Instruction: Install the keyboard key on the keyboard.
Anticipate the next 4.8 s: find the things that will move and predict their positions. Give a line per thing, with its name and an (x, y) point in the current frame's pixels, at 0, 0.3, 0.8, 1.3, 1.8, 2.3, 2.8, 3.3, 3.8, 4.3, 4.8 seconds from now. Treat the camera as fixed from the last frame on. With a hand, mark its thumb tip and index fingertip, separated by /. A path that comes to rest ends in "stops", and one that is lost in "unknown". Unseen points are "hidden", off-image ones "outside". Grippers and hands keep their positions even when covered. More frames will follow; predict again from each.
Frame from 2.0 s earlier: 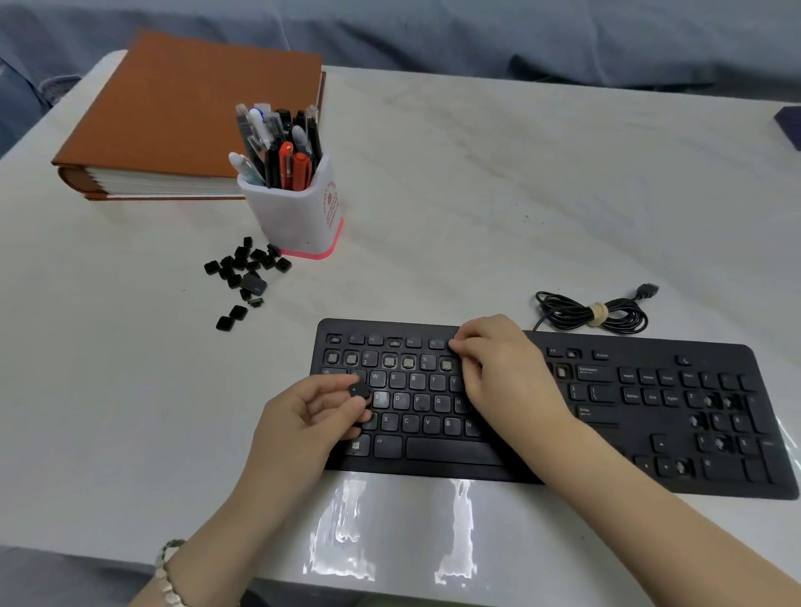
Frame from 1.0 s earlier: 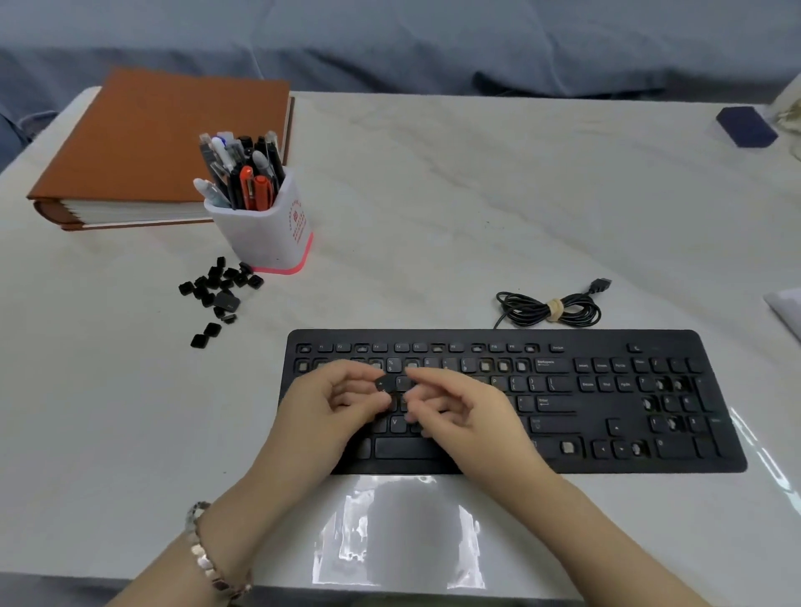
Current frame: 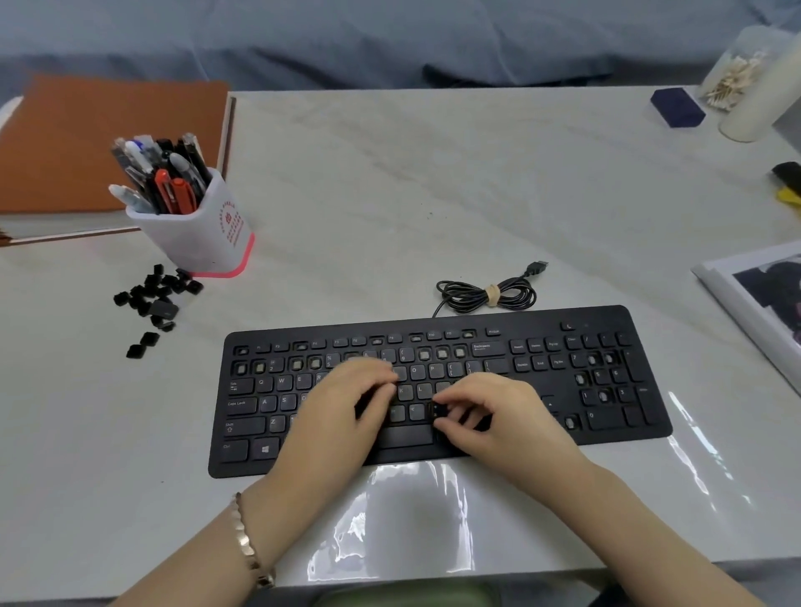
square black keycap: (439, 409) (506, 343) (465, 348) (463, 350) hidden hidden hidden hidden hidden hidden (459, 350)
square black keycap: (135, 352) (135, 352) (135, 352) (135, 352) (135, 352) (135, 352) (135, 353) (165, 360) (206, 371) (276, 382) (328, 415)
small black function keycap: (166, 327) (166, 327) (166, 327) (166, 327) (166, 327) (166, 327) (166, 327) (196, 335) (236, 347) (335, 373) (388, 402)
left hand: (392, 379)/(401, 377) (379, 382)/(357, 345) (379, 375)/(356, 343) (378, 383)/(355, 342) (379, 374)/(354, 344) (293, 370)/(298, 343) (151, 353)/(149, 342) (124, 362)/(136, 359) (225, 384)/(216, 348) (296, 402)/(294, 365) (324, 421)/(329, 408)
right hand: (437, 419)/(426, 400) (497, 354)/(493, 336) (459, 349)/(451, 332) (457, 346)/(449, 329) (473, 369)/(463, 345) (446, 341)/(434, 332) (224, 336)/(209, 333) (178, 322)/(167, 317) (241, 362)/(228, 348) (329, 389)/(324, 353) (344, 426)/(326, 398)

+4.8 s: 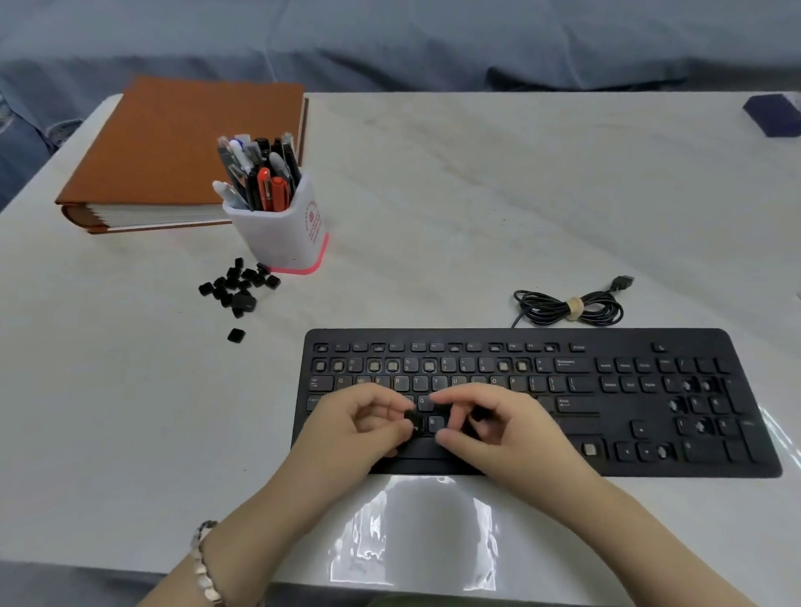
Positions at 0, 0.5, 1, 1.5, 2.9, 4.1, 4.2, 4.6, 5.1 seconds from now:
square black keycap: (414, 421) (425, 420) (424, 375) (397, 362) hidden hidden hidden hidden hidden
small black function keycap: (479, 413) (462, 412) hidden hidden hidden (485, 386) (485, 389) (468, 382) hidden
left hand: (409, 426)/(418, 414) (417, 414)/(419, 386) (345, 372)/(328, 328) (352, 375)/(315, 322) (394, 353)/(335, 303) (486, 394)/(493, 348) (488, 397)/(494, 350) (470, 389)/(470, 367) (411, 382)/(417, 362)
right hand: (431, 434)/(418, 404) (415, 427)/(403, 411) (413, 378)/(418, 370) (385, 354)/(386, 343) (461, 391)/(433, 376) (484, 358)/(472, 402) (486, 356)/(504, 422) (464, 391)/(451, 399) (524, 371)/(516, 374)

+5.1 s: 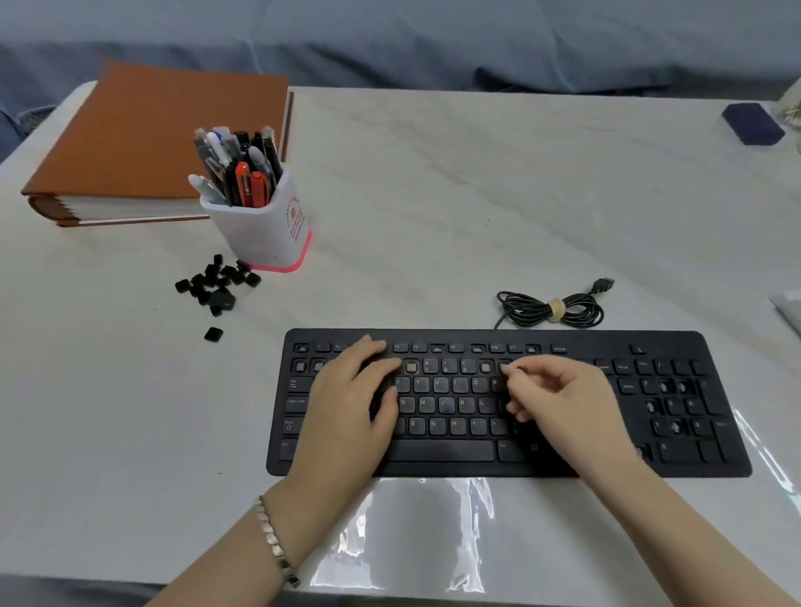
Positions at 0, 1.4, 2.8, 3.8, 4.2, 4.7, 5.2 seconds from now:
black arrow keycap: (213, 334) (213, 334) (213, 334) (178, 334) (198, 344) (287, 329) (366, 361)
square black keycap: (253, 279) (253, 279) (253, 279) hidden hidden (335, 318) (435, 356)
left hand: (392, 384)/(399, 362) (377, 378)/(372, 344) (376, 377)/(371, 342) (174, 331)/(190, 336) (193, 337)/(204, 342) (308, 340)/(299, 308) (376, 376)/(374, 348)
right hand: (505, 373)/(497, 375) (434, 346)/(427, 341) (460, 374)/(444, 351) (258, 282)/(246, 274) (280, 288)/(273, 284) (319, 354)/(318, 310) (433, 370)/(424, 344)

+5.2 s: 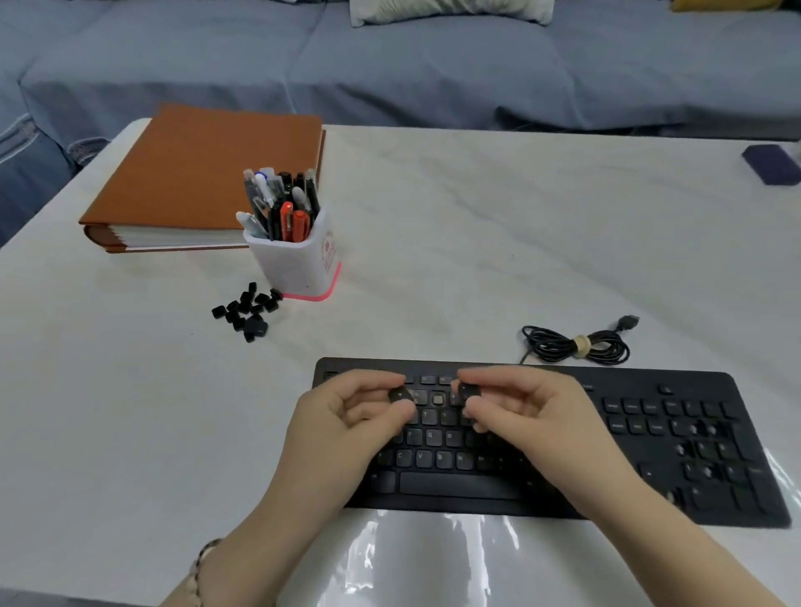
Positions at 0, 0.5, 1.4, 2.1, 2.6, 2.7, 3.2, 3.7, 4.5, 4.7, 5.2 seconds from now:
black arrow keycap: (400, 395) (421, 423) (419, 427) (418, 426) (419, 425) (420, 421) (458, 426) (515, 455) (711, 493) (701, 491) (683, 495)
square black keycap: (468, 393) (497, 396) (534, 399) (534, 401) (533, 403) hidden hidden hidden hidden hidden hidden
left hand: (410, 409)/(410, 383) (429, 430)/(436, 418) (424, 434)/(432, 419) (425, 434)/(431, 421) (425, 433)/(432, 418) (426, 432)/(432, 413) (468, 441)/(467, 417) (523, 469)/(543, 441) (535, 441)/(503, 405) stops
right hand: (466, 406)/(459, 381) (574, 405)/(577, 399) (528, 404)/(521, 382) (529, 393)/(519, 376) (535, 418)/(536, 396) (531, 414)/(532, 395) (535, 415)/(528, 403) (511, 461)/(506, 441) (699, 504)/(701, 482) (694, 509)/(688, 479) (687, 505)/(670, 482)

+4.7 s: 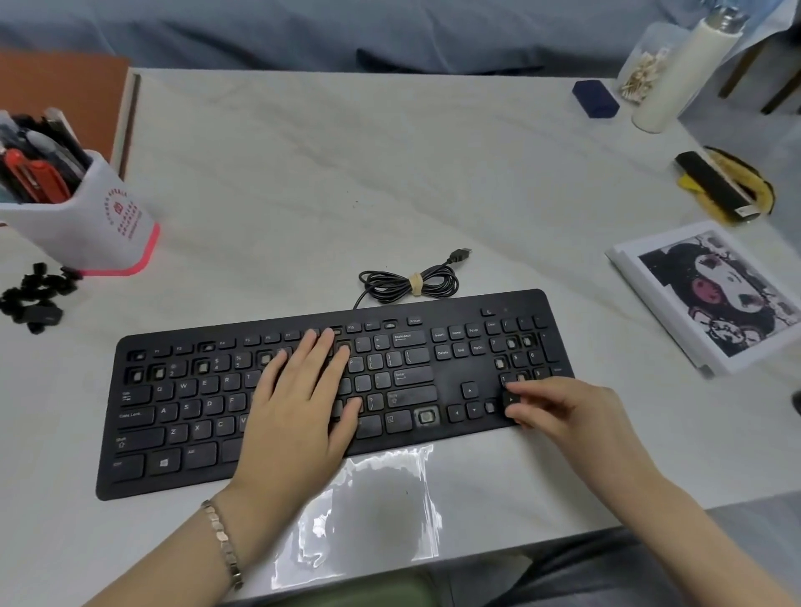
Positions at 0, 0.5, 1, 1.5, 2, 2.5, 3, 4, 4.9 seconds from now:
black arrow keycap: (511, 397) (500, 404) stops
right hand: (506, 414)/(498, 389) (500, 412)/(492, 395) (494, 406)/(485, 391) (495, 395)/(488, 391) (492, 409)/(492, 394) stops

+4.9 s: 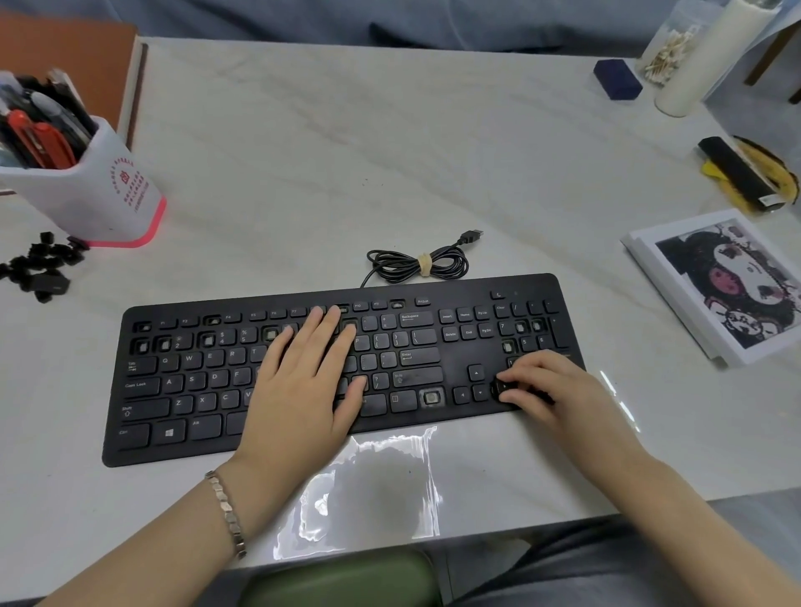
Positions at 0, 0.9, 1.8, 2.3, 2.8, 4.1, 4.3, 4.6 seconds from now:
wide black keycap: (50, 284) (50, 284) (20, 299) outside outside (457, 394) (437, 395) (432, 396)
small black keycap: (44, 297) (44, 297) (30, 313) (23, 320) (33, 304) outside stops
left hand: (358, 369)/(344, 329) (358, 371)/(346, 332) (57, 307)/(57, 295) outside outside (344, 404)/(361, 374) (377, 407)/(379, 363) (380, 407)/(378, 358)
right hand: (500, 393)/(498, 381) (501, 399)/(495, 385) (111, 310)/(124, 323) (24, 336)/(13, 311) (16, 294)/outside (447, 403)/(451, 385) (429, 407)/(442, 389) (427, 409)/(431, 384)

